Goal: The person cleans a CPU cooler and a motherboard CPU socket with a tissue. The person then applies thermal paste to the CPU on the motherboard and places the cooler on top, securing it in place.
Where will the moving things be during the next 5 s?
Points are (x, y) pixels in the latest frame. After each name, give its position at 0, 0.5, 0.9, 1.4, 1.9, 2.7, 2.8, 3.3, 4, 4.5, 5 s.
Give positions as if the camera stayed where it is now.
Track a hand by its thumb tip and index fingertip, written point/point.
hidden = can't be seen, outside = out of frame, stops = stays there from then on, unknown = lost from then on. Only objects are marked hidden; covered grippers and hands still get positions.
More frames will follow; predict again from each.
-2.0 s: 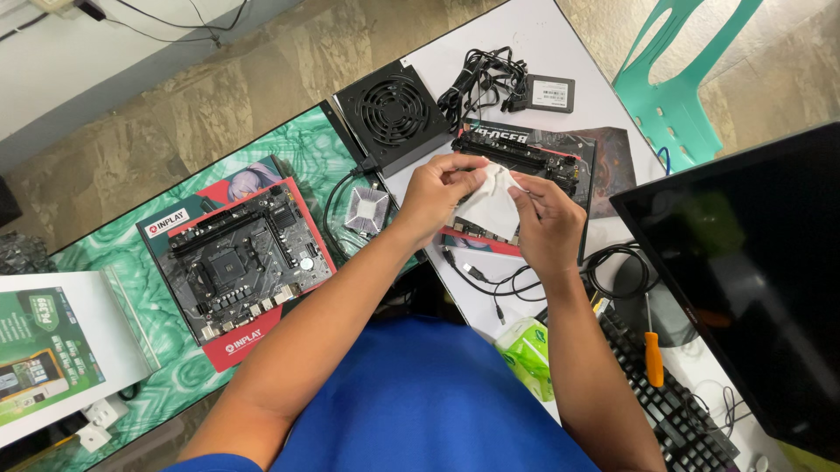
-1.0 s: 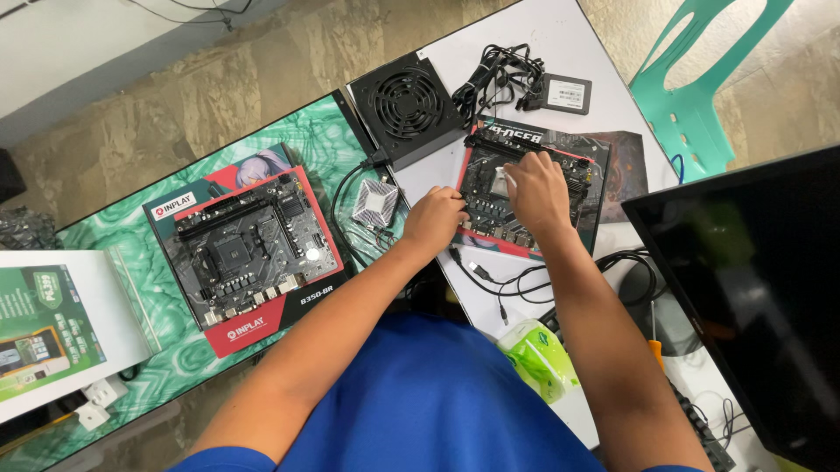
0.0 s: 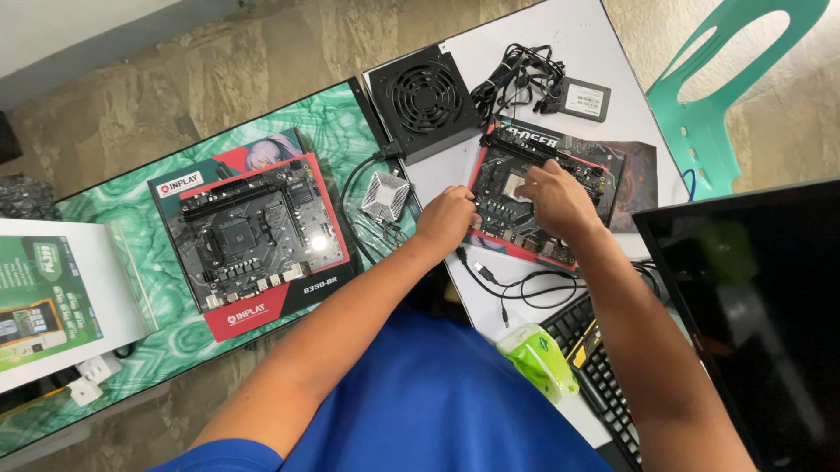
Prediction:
white tissue: (521, 190) (526, 188) (520, 191) (523, 179) (525, 182) (527, 199) (537, 190) (526, 198) (525, 209) (525, 208) (535, 199)
left hand: (477, 220)/(471, 218) (477, 218)/(470, 215) (477, 219)/(470, 218) (475, 218)/(470, 216) (474, 220)/(471, 222) (478, 217)/(471, 219) (476, 217)/(471, 220) (477, 218)/(472, 220) (515, 202)/(516, 180) (516, 198)/(524, 178) (518, 214)/(532, 195)
right hand: (539, 194)/(516, 194) (543, 196)/(519, 192) (536, 199)/(511, 196) (542, 184)/(516, 180) (543, 184)/(518, 183) (538, 197)/(522, 197) (544, 189)/(527, 187) (532, 200)/(520, 196) (538, 193)/(538, 180) (535, 194)/(540, 182) (543, 195)/(547, 181)

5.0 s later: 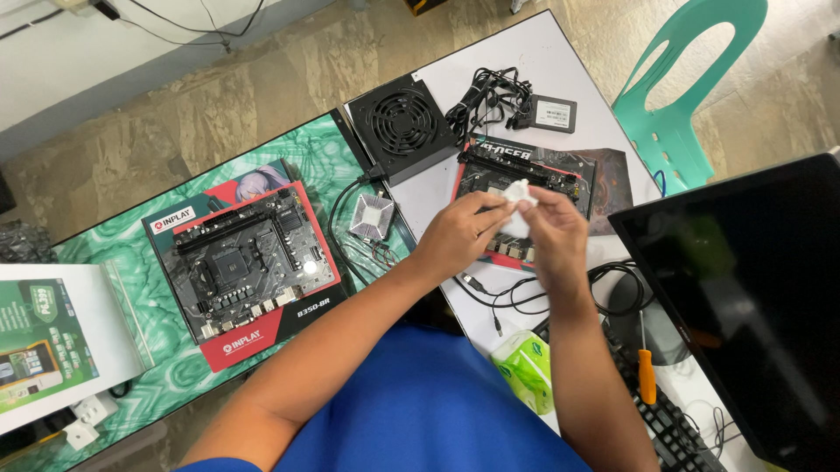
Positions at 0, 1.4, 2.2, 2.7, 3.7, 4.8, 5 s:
white tissue: (516, 208) (502, 210) (510, 197) (508, 198) (504, 200) (500, 202) (522, 188)
left hand: (500, 223)/(511, 204) (461, 239)/(457, 232) (459, 239)/(457, 232) (460, 239)/(457, 230) (459, 236)/(456, 232) (461, 236)/(459, 227) (460, 237)/(461, 227)
right hand: (524, 204)/(526, 191) (515, 214)/(499, 212) (522, 199)/(507, 197) (512, 200)/(506, 199) (514, 201)/(498, 200) (506, 194)/(496, 197) (530, 180)/(521, 182)

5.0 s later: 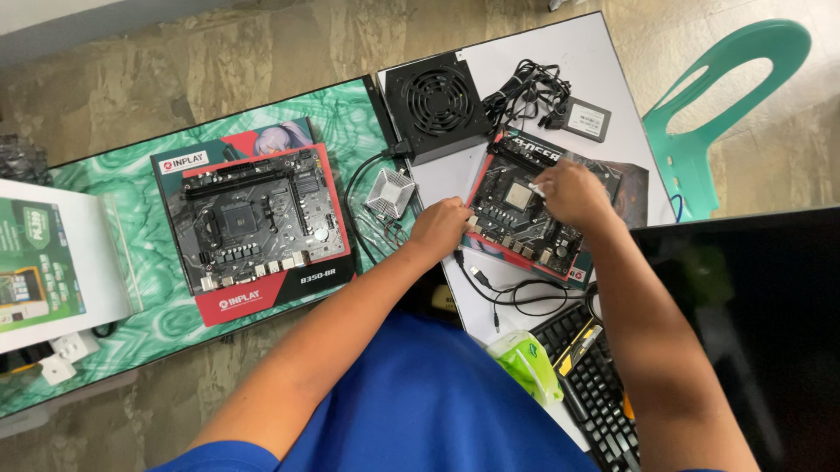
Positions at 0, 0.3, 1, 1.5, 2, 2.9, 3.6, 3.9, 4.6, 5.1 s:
white tissue: (538, 189) (527, 200) (528, 202) (518, 193) (536, 202) (519, 218) (529, 202) (520, 201) (508, 192) (527, 186)
right hand: (548, 182)/(538, 183) (533, 198)/(523, 198) (536, 200)/(521, 199) (527, 192)/(514, 191) (538, 189)/(535, 187) (520, 199)/(516, 202) (540, 203)/(520, 202) (533, 210)/(515, 209) (522, 201)/(509, 192) (541, 179)/(538, 169)

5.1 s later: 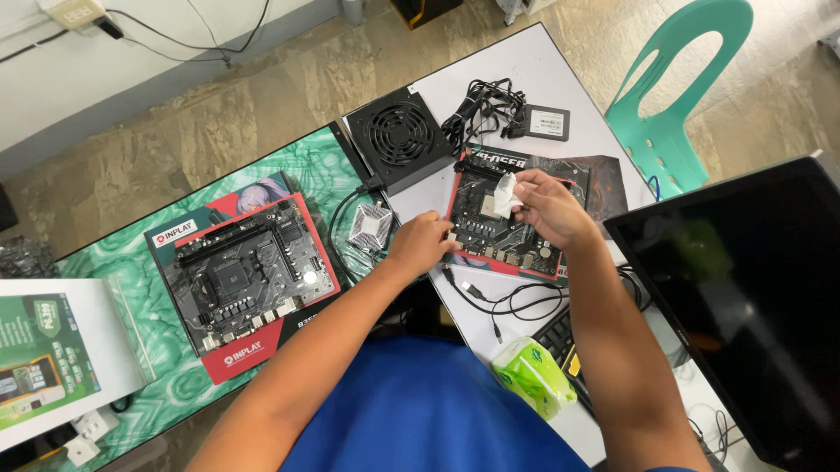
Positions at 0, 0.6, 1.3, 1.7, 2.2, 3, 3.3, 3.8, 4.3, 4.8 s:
white tissue: (505, 195) (497, 215) (492, 201) (491, 203) (512, 209) (500, 209) (499, 208) (487, 206) (491, 205) (507, 206)
left hand: (456, 244)/(452, 226) (481, 214)/(492, 205) (449, 243)/(457, 239) (455, 240)/(456, 243) stops
right hand: (517, 186)/(513, 178) (515, 212)/(505, 205) (500, 210)/(489, 205) (504, 209)/(492, 204) (517, 207)/(508, 203) (506, 213)/(492, 211) (505, 213)/(491, 211) (500, 214)/(486, 211) (502, 209)/(489, 207) (510, 215)/(501, 212)

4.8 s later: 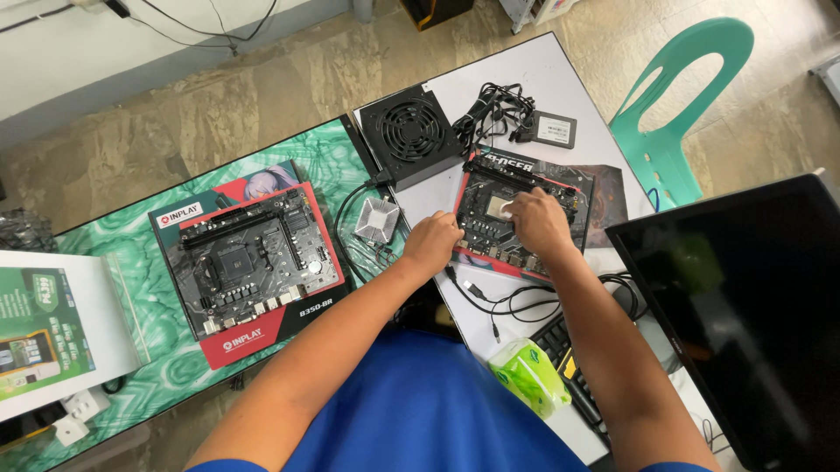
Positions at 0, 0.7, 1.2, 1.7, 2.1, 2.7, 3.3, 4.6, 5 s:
white tissue: (509, 208) (513, 212) (493, 202) (509, 202) (511, 203) (425, 215) (376, 209) (489, 198) (493, 207)
left hand: (458, 236)/(458, 239) (458, 237)/(457, 240) (453, 239)/(460, 240) (457, 238)/(457, 241) (459, 238)/(461, 241) (395, 245)/(356, 199) (394, 246)/(371, 220) (446, 263)/(459, 229) (444, 259)/(461, 225)
right hand: (512, 217)/(503, 214) (518, 215)/(508, 214) (503, 202)/(493, 199) (513, 199)/(505, 198) (514, 205)/(503, 201) (430, 221)/(428, 211) (386, 221)/(384, 210) (494, 200)/(492, 195) (498, 202)/(496, 197)

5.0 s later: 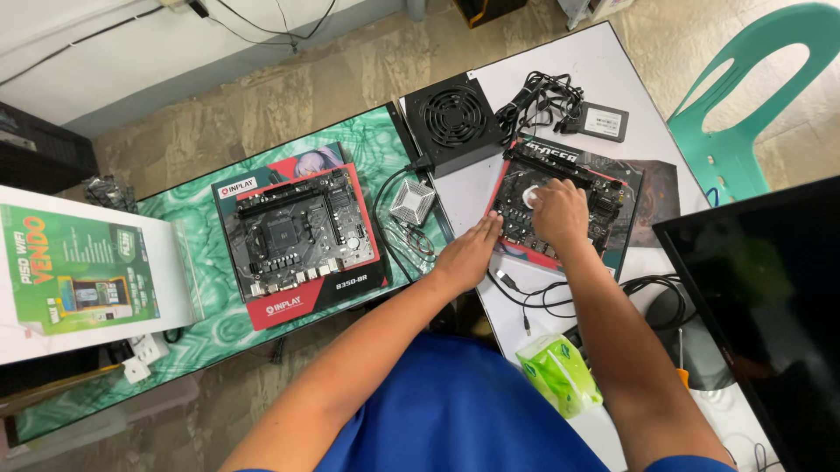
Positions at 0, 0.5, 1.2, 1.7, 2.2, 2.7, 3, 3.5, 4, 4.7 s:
white tissue: (530, 197) (543, 199) (542, 267) (541, 321) (541, 321) (541, 321) (541, 321) (542, 320) (566, 182) (566, 185)
left hand: (478, 249)/(497, 216) (482, 258)/(493, 217) (294, 270)/(291, 261) (304, 296)/(298, 310) (465, 230)/(469, 222) (492, 212)/(506, 184) (491, 211)/(506, 183) (489, 217)/(510, 191) (491, 220)/(510, 191) (492, 223)/(512, 192)
right hand: (537, 194)/(535, 189) (549, 200)/(549, 197) (543, 276)/(545, 274) (416, 240)/(421, 245) (557, 214)/(563, 199) (533, 216)/(545, 192) (530, 216)/(543, 193) (529, 329)/(540, 315) (552, 190)/(560, 179) (552, 194)/(558, 186)

